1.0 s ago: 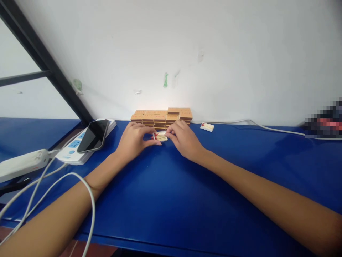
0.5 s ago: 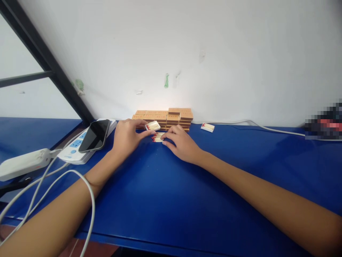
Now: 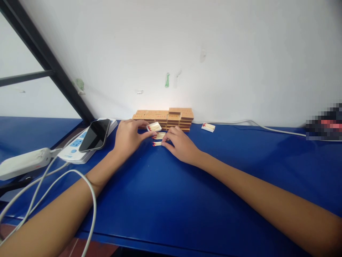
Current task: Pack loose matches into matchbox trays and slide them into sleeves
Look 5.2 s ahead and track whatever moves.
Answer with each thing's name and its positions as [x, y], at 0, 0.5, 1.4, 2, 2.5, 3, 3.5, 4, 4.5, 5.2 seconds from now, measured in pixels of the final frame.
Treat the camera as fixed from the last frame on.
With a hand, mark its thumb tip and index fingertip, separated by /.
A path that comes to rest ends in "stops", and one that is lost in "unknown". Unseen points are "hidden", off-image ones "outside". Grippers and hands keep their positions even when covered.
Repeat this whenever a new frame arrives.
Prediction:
open matchbox tray with matches: [154, 127] [154, 127] [154, 130] [161, 133] [155, 128] [156, 128] [159, 134] [154, 127] [155, 130] [162, 136]
small bunch of red-tipped matches: hidden [160, 142] [163, 137] [163, 133] hidden hidden hidden hidden hidden hidden
small bunch of red-tipped matches: hidden [159, 143] [159, 143] [159, 143] [159, 143] [160, 143] [162, 135] hidden hidden hidden
small bunch of red-tipped matches: [158, 144] [161, 145] [161, 145] [161, 145] [161, 145] [161, 145] [161, 145] [160, 144] [160, 142] [164, 135]
left hand: [155, 133]/[150, 127] [155, 133]/[149, 128] [156, 137]/[149, 131] [162, 141]/[157, 134] [156, 133]/[151, 129] [157, 134]/[151, 128] [160, 142]/[155, 134] [156, 133]/[151, 128] [156, 137]/[150, 132] [165, 143]/[158, 135]
right hand: [162, 142]/[163, 144] [166, 142]/[167, 145] [169, 136]/[171, 138] [170, 132]/[169, 135] [166, 145]/[166, 147] [165, 145]/[165, 147] [169, 134]/[170, 137] [166, 141]/[166, 142] [167, 139]/[169, 142] [168, 135]/[169, 138]

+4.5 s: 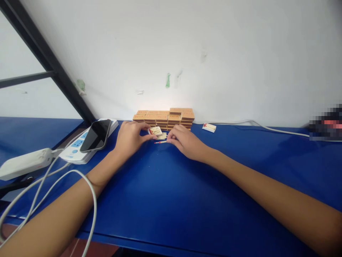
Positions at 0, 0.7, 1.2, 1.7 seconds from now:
open matchbox tray with matches: [156, 131] [163, 136] [165, 137] [165, 138]
small bunch of red-tipped matches: [161, 142] [165, 135] hidden hidden
left hand: [156, 137]/[151, 132] [166, 143]/[159, 136] [168, 145]/[162, 137] [168, 145]/[162, 137]
right hand: [168, 139]/[170, 143] [169, 135]/[170, 138] [169, 137]/[170, 139] [170, 135]/[170, 136]

